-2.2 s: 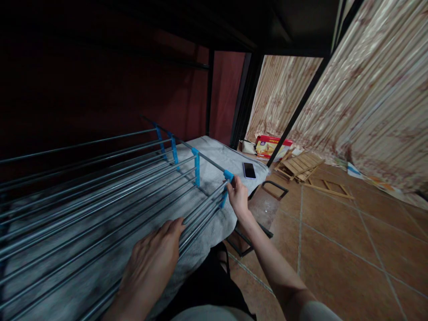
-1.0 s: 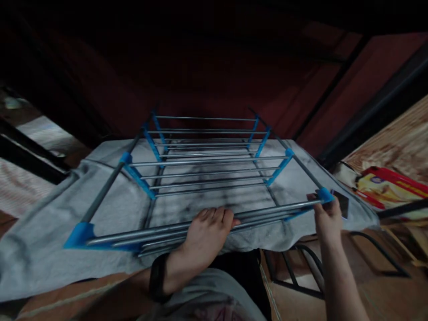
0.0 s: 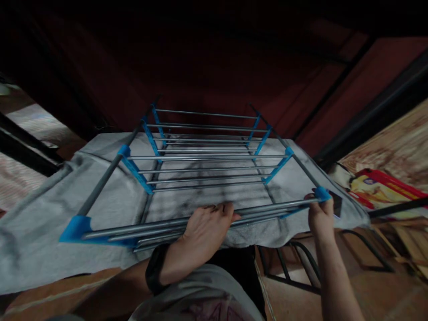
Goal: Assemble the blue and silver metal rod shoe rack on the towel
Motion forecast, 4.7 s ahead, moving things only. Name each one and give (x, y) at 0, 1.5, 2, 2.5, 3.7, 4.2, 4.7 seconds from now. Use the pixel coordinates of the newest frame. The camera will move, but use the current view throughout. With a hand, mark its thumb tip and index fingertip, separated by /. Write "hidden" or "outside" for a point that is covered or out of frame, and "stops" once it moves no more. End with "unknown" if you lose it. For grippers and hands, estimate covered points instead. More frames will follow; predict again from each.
blue and silver metal rod shoe rack: (206, 167) (211, 168) (205, 168) (206, 168) (216, 161) (214, 159) (211, 161)
left hand: (233, 216)/(227, 215) (232, 216)/(225, 216) (230, 216)/(228, 213) (224, 215)/(229, 211) (219, 240)/(230, 230) (201, 231)/(210, 222) (197, 231)/(208, 226)
right hand: (310, 198)/(313, 193) (307, 193)/(308, 185) (307, 193)/(308, 185) (307, 193)/(309, 185) (302, 197)/(303, 189) (293, 219)/(294, 212) (285, 210)/(284, 207)

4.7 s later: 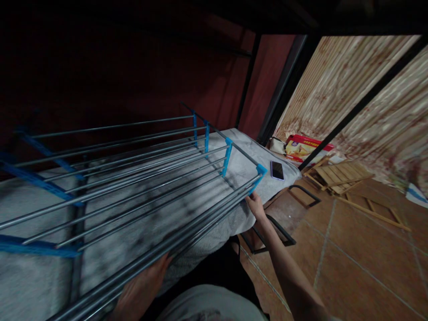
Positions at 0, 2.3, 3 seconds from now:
left hand: (162, 266)/(175, 251) outside outside
right hand: (244, 195)/(243, 193) (247, 209)/(251, 202) (199, 252)/(189, 248)

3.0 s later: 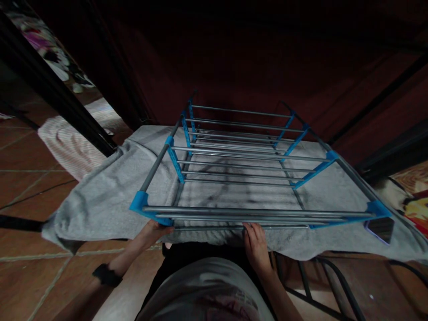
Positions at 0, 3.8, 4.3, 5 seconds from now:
right hand: (248, 236)/(242, 227) (313, 225)/(311, 228) (312, 226)/(311, 229) (313, 231)/(308, 225)

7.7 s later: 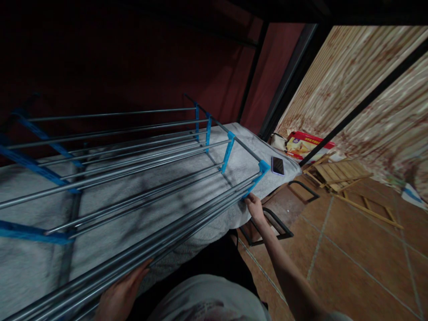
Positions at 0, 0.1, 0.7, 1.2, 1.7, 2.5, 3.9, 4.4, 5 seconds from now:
left hand: (144, 275)/(153, 262) (144, 275)/(152, 264) (145, 274)/(151, 260) (144, 270)/(152, 257) (148, 273)/(156, 257) (135, 295)/(150, 274) outside/(72, 320) outside outside/(73, 318)

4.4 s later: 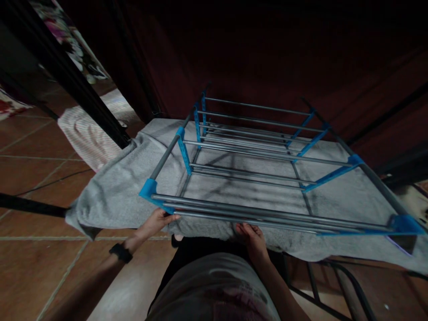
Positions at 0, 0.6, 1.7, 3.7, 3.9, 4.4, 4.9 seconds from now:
right hand: (245, 225)/(246, 225) (243, 222)/(243, 224) (243, 223)/(242, 225) (323, 237)/(325, 226) (324, 238)/(323, 228) (325, 237)/(323, 230) unknown

